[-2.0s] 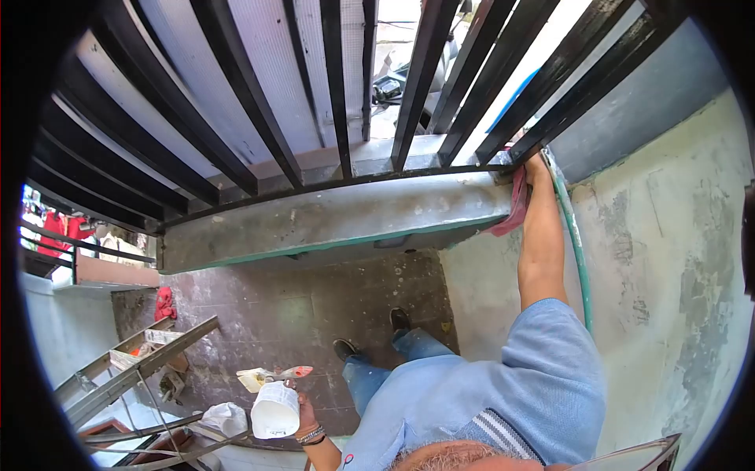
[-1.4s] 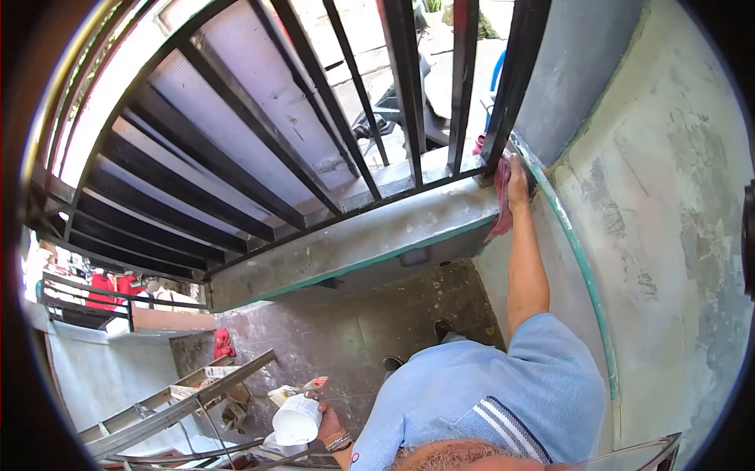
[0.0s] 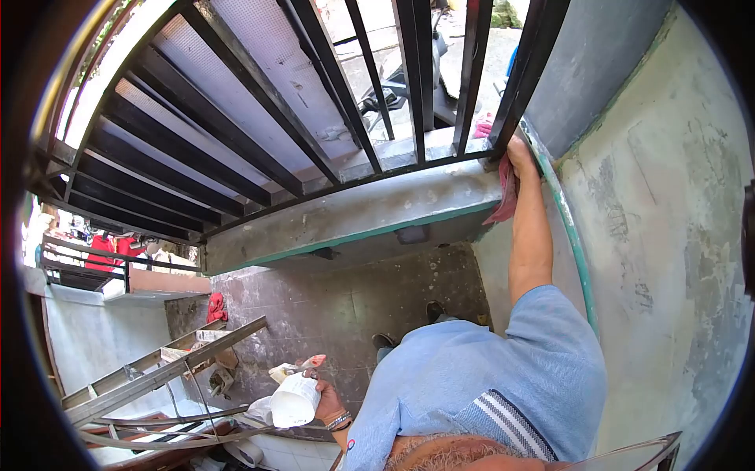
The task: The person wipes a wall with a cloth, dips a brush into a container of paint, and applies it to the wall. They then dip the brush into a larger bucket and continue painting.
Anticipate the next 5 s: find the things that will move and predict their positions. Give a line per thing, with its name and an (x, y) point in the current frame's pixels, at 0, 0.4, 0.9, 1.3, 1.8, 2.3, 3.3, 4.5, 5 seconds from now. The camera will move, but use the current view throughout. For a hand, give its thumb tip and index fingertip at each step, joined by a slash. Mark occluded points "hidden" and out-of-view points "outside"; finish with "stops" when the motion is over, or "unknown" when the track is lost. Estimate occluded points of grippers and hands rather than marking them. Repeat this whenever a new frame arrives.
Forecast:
pink cloth: (506, 188) (505, 190) (503, 198) (471, 191) (450, 186) (521, 243) (479, 195) (265, 238) (201, 286)
white plastic paint container: (295, 402) (288, 397) (294, 384) (273, 395) (275, 383) (294, 351) (292, 399) (206, 397) (180, 372)
paintbrush with red-tipped handle: (296, 369) (293, 362) (300, 351) (280, 365) (288, 353) (317, 318) (295, 367) (206, 374) (182, 353)
left hand: (289, 393)/(288, 369) (284, 387)/(284, 365) (289, 378)/(290, 353) (269, 390)/(271, 371) (270, 376)/(274, 352) (292, 344)/(303, 315) (285, 393)/(284, 370) (203, 391)/(201, 375) (177, 366)/(179, 352)
right hand: (502, 131)/(491, 129) (509, 145)/(509, 129) (507, 157)/(507, 151) (458, 194)/(474, 178) (452, 195)/(453, 189) (531, 195)/(537, 187) (486, 189)/(482, 172) (253, 239)/(247, 229) (211, 289)/(207, 289)

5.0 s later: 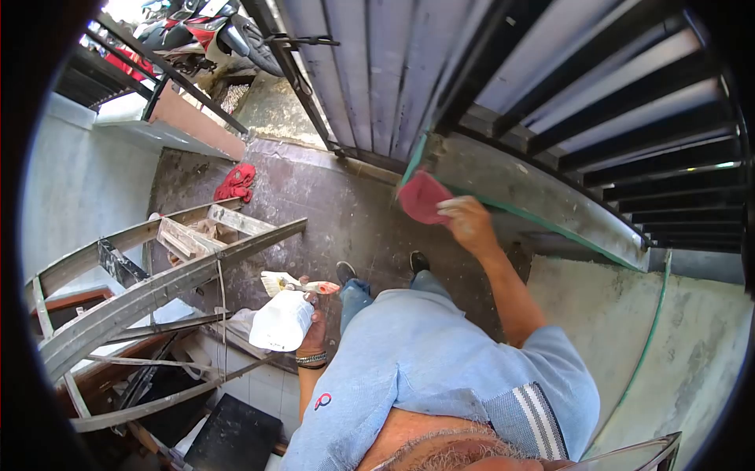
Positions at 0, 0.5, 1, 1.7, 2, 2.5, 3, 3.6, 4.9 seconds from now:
pink cloth: (425, 198) (441, 184) (462, 212) hidden hidden hidden hidden hidden hidden
white plastic paint container: (281, 321) (223, 270) (204, 175) (203, 79) (197, 65) (220, 42) (234, 31) (223, 32) (226, 33)
paintbrush with red-tipped handle: (297, 286) (240, 238) (219, 149) (217, 61) (216, 52) (241, 35) (256, 27) (244, 27) (246, 30)
left hand: (276, 308)/(287, 282) (213, 257)/(230, 236) (198, 168)/(211, 149) (200, 76)/(214, 63) (199, 59)/(213, 51) (225, 36)/(239, 33) (240, 26)/(255, 24) (228, 28)/(242, 24) (231, 28)/(247, 26)
right hand: (454, 215)/(444, 212) (460, 174)/(466, 156) (503, 169)/(513, 168) (450, 105)/(463, 110) (412, 110)/(424, 121) (351, 205)/(356, 222) (310, 241)/(311, 257) (313, 237)/(314, 252) (314, 239)/(311, 251)

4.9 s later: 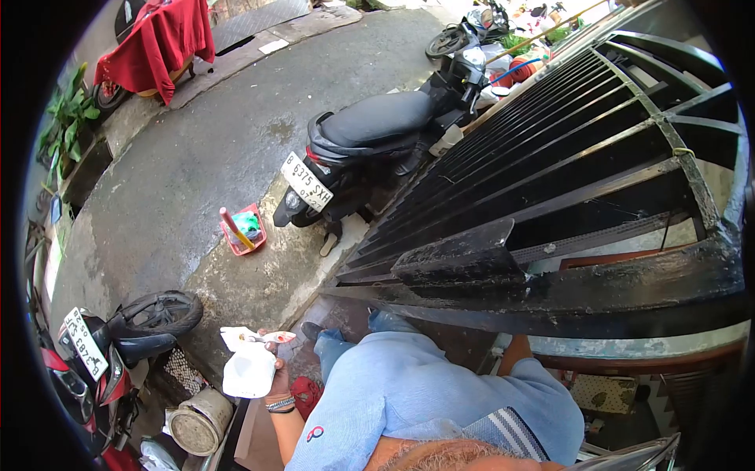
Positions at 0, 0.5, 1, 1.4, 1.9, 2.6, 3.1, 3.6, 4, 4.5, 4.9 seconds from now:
pink cloth: hidden (496, 286) (551, 215) (506, 208) (526, 191) (519, 182) (524, 236) (516, 208) (532, 244) (503, 208) (513, 228)
white plastic paint container: (249, 371) (262, 374) (327, 391) (390, 384) (425, 350) (521, 334) (556, 347) (570, 352) (574, 339) (580, 310) (580, 315)
paintbrush with red-tipped handle: (257, 338) (265, 343) (329, 350) (384, 342) (420, 313) (507, 311) (544, 334) (559, 345) (562, 333) (567, 305) (572, 311)
left hand: (242, 361)/(246, 335) (254, 370)/(250, 342) (336, 393)/(316, 365) (398, 383)/(372, 356) (427, 342)/(409, 317) (519, 332)/(506, 316) (553, 349)/(543, 341) (568, 355)/(559, 351) (573, 341)/(563, 340) (577, 313)/(569, 311) (579, 321)/(574, 317)
right hand: (511, 311)/(509, 317) (527, 267)/(521, 269) (574, 216)/(568, 208) (513, 214)/(511, 206) (536, 195)/(535, 191) (518, 187)/(516, 185) (535, 196)/(527, 194) (524, 192)/(518, 188) (543, 236)/(538, 237) (522, 220)/(517, 220) (524, 215)/(523, 214)

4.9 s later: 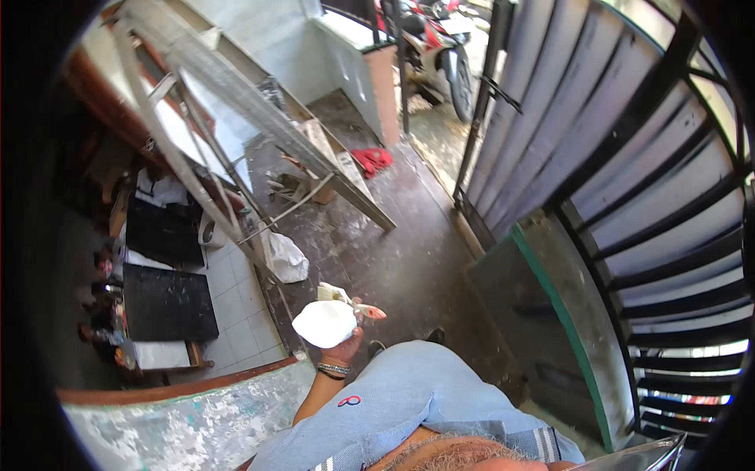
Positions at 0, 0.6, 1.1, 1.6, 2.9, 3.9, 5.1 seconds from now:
pink cloth: (498, 321) (450, 348) (516, 335) (568, 272) (545, 263) hidden hidden
white plastic paint container: (326, 323) (262, 359) (244, 351) (274, 317) (350, 213) (360, 112) (368, 60)
paintbrush with red-tipped handle: (350, 304) (277, 340) (263, 333) (297, 300) (372, 197) (376, 103) (384, 59)
left hand: (319, 312)/(338, 298) (254, 351)/(266, 334) (244, 343)/(256, 329) (271, 306)/(286, 294) (346, 201)/(366, 194) (352, 107)/(368, 101) (368, 58)/(380, 56)
right hand: (496, 386)/(495, 389) (464, 351)/(465, 345) (544, 319)/(545, 315) (568, 295)/(586, 290) (456, 249)/(456, 240) (447, 129)/(447, 128) (475, 10)/(476, 8)

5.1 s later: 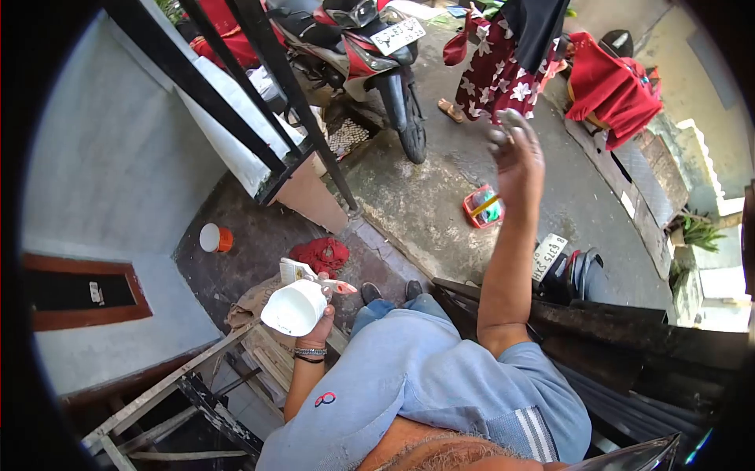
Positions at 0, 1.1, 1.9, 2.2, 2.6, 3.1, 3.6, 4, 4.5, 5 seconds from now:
white plastic paint container: (294, 307) (318, 296) (334, 307) (320, 313) (310, 320) (314, 317) (316, 306) (306, 271) (323, 240) (336, 226)
paintbrush with red-tipped handle: (316, 280) (322, 265) (324, 285) (314, 279) (333, 232) (358, 222) (355, 244) (343, 217) (329, 216) (339, 214)
left hand: (289, 294)/(307, 275) (304, 294)/(323, 270) (310, 310)/(318, 289) (300, 322)/(308, 299) (293, 331)/(302, 304) (294, 328)/(304, 297) (295, 314)/(308, 288) (284, 274)/(300, 255) (305, 240)/(320, 227) (319, 223)/(334, 213)
right hand: (517, 132)/(513, 113) (538, 170)/(536, 155) (355, 288)/(344, 271) (346, 275)/(336, 271) (351, 230)/(351, 228) (386, 201)/(372, 208) (379, 222)/(365, 228) (362, 211)/(358, 204) (334, 217)/(338, 211) (342, 214)/(341, 211)

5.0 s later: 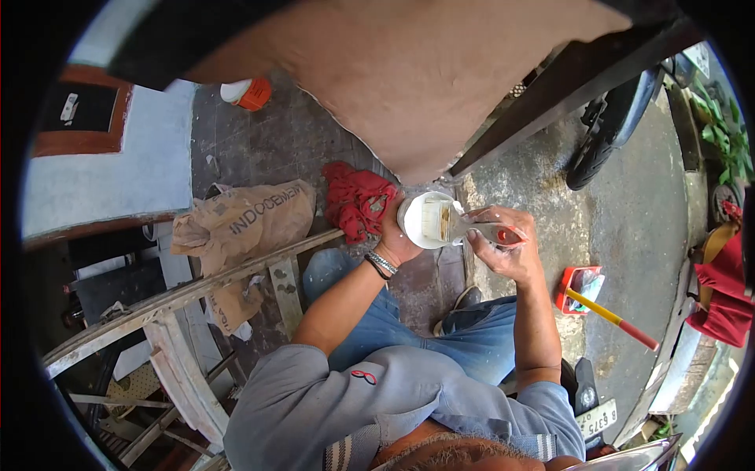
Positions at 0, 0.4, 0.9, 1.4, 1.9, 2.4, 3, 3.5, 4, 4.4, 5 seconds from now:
white plastic paint container: (427, 220) (424, 216) (399, 195) (383, 213) (326, 198) (321, 208) (324, 207) stops
paintbrush with red-tipped handle: (464, 226) (465, 225) (444, 204) (455, 204) (472, 157) (497, 170) (437, 104) (378, 110) (546, 144) (441, 125) (422, 178)
left hand: (398, 190)/(441, 192) (394, 199)/(431, 193) (366, 192)/(400, 181) (353, 214)/(383, 199) (303, 211)/(320, 187) (295, 222)/(311, 199) (298, 220)/(312, 197) stops
right hand: (471, 235)/(473, 223) (476, 238)/(477, 227) (469, 235)/(470, 223) (478, 232)/(476, 220) (530, 242)/(555, 199) (570, 300)/(605, 213) (523, 210)/(528, 131) (472, 207)/(471, 135) (566, 258)/(592, 201) (520, 222)/(532, 154) (459, 227)/(472, 195)

